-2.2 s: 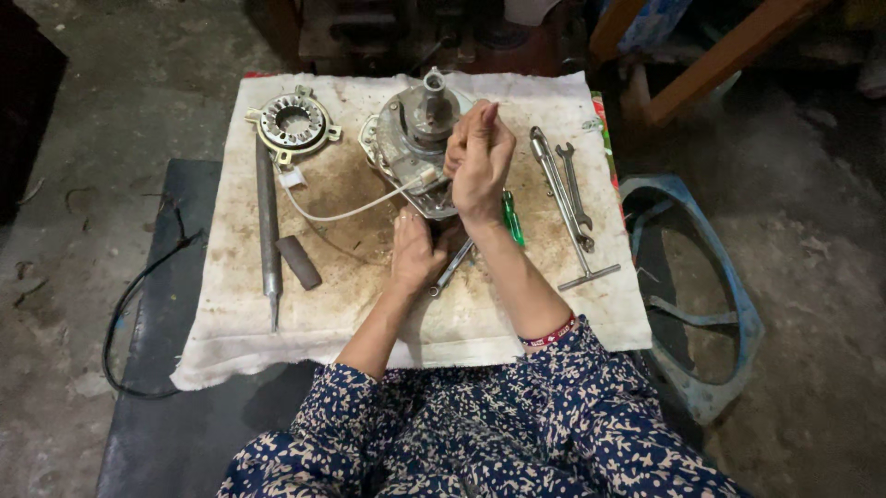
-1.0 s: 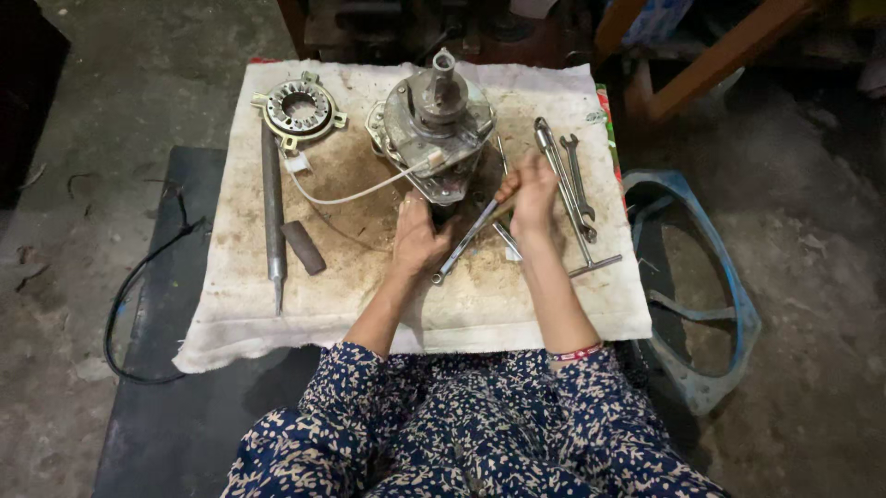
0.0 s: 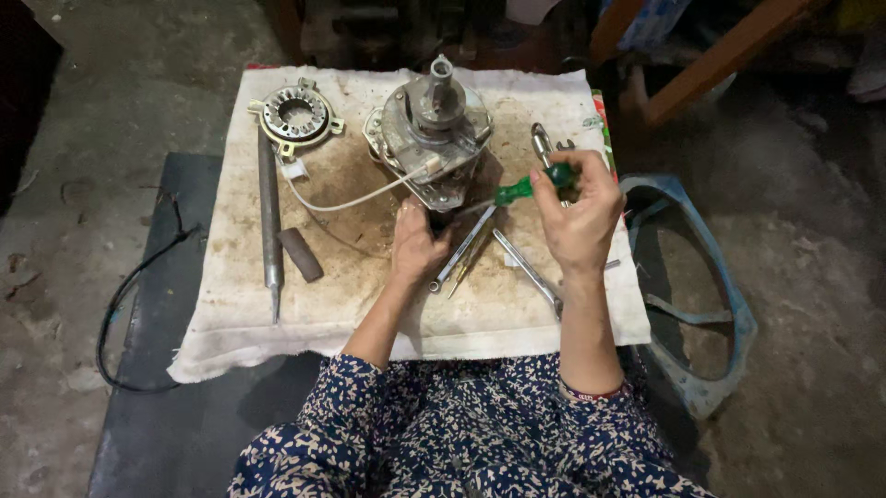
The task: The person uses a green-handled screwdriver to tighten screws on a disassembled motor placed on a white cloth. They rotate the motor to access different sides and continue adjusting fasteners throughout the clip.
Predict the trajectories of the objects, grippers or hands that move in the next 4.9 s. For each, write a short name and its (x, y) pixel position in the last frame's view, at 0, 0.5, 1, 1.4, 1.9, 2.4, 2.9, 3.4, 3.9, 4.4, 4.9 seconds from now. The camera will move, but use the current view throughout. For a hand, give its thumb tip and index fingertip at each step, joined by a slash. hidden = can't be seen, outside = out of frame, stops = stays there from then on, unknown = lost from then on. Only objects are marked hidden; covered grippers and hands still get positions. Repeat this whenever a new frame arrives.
green-handled screwdriver: (512, 192) hidden (437, 113) (434, 114) (426, 116) (428, 117) (439, 123) (437, 119) (449, 132) (468, 129) (473, 100)
left hand: (451, 227)/(423, 189) (462, 224)/(428, 199) (451, 214)/(415, 204) (457, 210)/(419, 193) (458, 210)/(422, 191) (454, 208)/(423, 193) (460, 207)/(437, 194) (452, 198)/(439, 194) (446, 200)/(434, 194) (432, 196)/(423, 183) (476, 150)/(477, 92)
right hand: (536, 176)/(552, 164) (495, 113)/(513, 86) (482, 112)/(497, 82) (479, 110)/(492, 79) (475, 113)/(491, 79) (460, 109)/(487, 73) (448, 119)/(478, 82) (458, 127)/(469, 74) (437, 166)/(454, 151) (441, 170)/(454, 169) (457, 166)/(455, 155)

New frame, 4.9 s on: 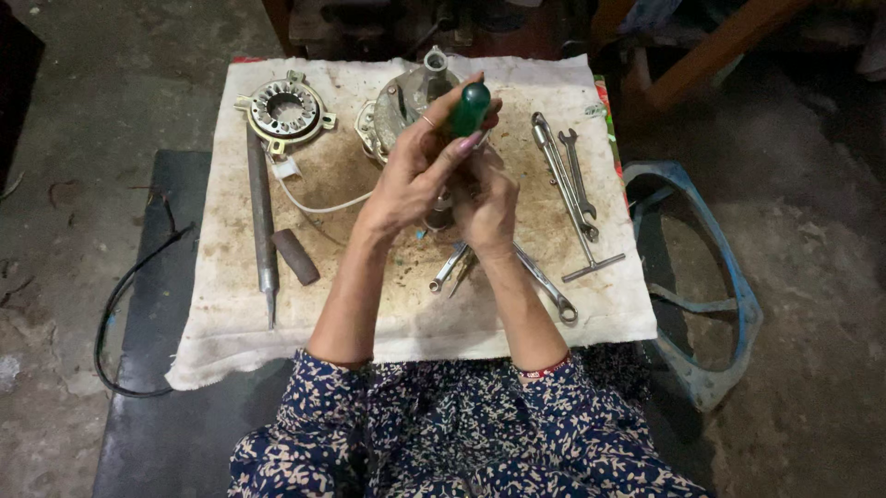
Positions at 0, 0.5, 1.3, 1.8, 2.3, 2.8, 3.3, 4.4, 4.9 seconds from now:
green-handled screwdriver: (464, 127) (466, 128) (469, 149) (465, 149) (460, 148) (463, 147) (466, 147) (537, 159) (507, 183)
left hand: (472, 149)/(472, 86) (461, 145)/(455, 98) (468, 161)/(448, 106) (461, 171)/(458, 171) (460, 169)/(465, 145) (472, 170)/(471, 168) (468, 162)/(466, 132) (466, 239)/(447, 211) (464, 221)/(421, 183)
right hand: (453, 165)/(450, 154) (462, 179)/(466, 152) (498, 69)/(469, 131) (479, 62)/(495, 129) (473, 66)/(464, 128) (533, 47)/(527, 121) (500, 54)/(479, 125) (566, 116)/(565, 115) (503, 192)/(531, 161)

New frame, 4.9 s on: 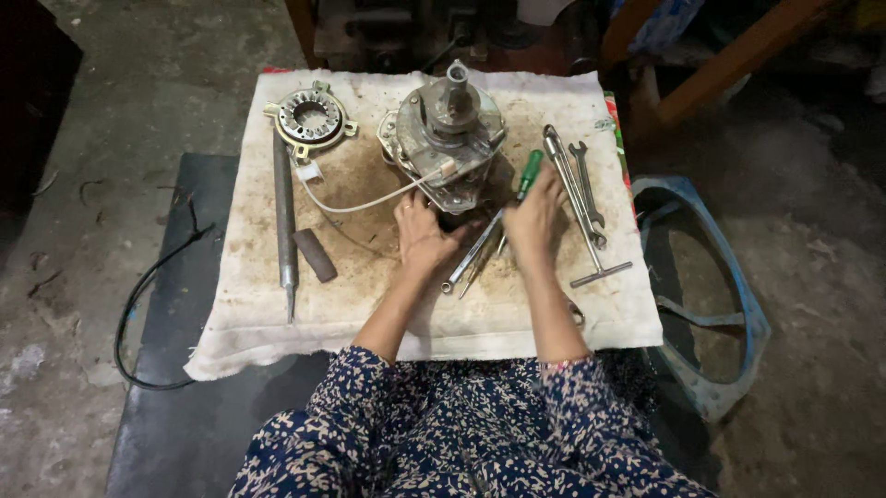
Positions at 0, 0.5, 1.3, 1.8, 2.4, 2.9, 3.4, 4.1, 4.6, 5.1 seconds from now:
small yellowish screwdriver: (480, 261) (485, 281) (491, 163) (484, 164) (482, 168) stops
right hand: (515, 200)/(542, 172) (482, 251)/(499, 225) (494, 159)/(512, 120) (485, 158)/(501, 119) (489, 162)/(497, 122) (487, 164)/(492, 122) (482, 162)/(486, 122) (482, 159)/(485, 120) (484, 161)/(486, 121) (477, 157)/(480, 128)

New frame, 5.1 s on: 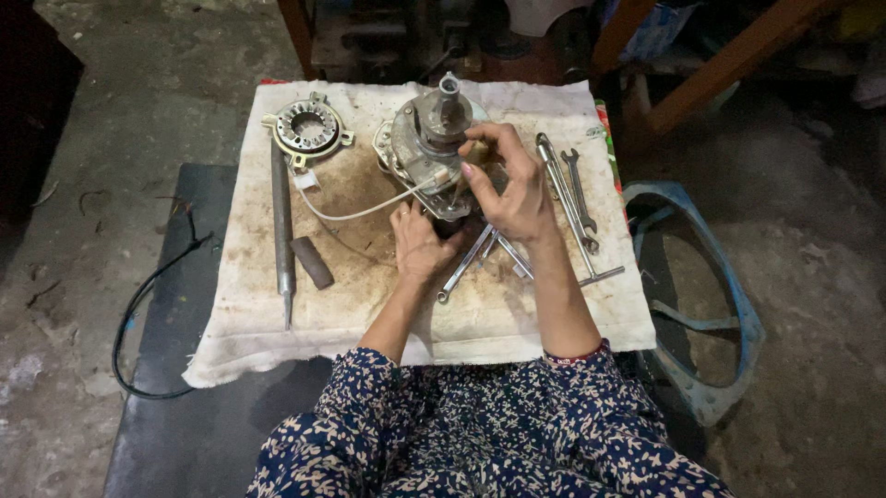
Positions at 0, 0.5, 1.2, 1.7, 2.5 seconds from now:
small yellowish screwdriver: (464, 172) (459, 189) (455, 195) (466, 182) (460, 186)
right hand: (468, 164)/(472, 136) (471, 138)/(460, 162) (471, 138)/(472, 170) (487, 106)/(475, 116) (498, 110)/(468, 143)

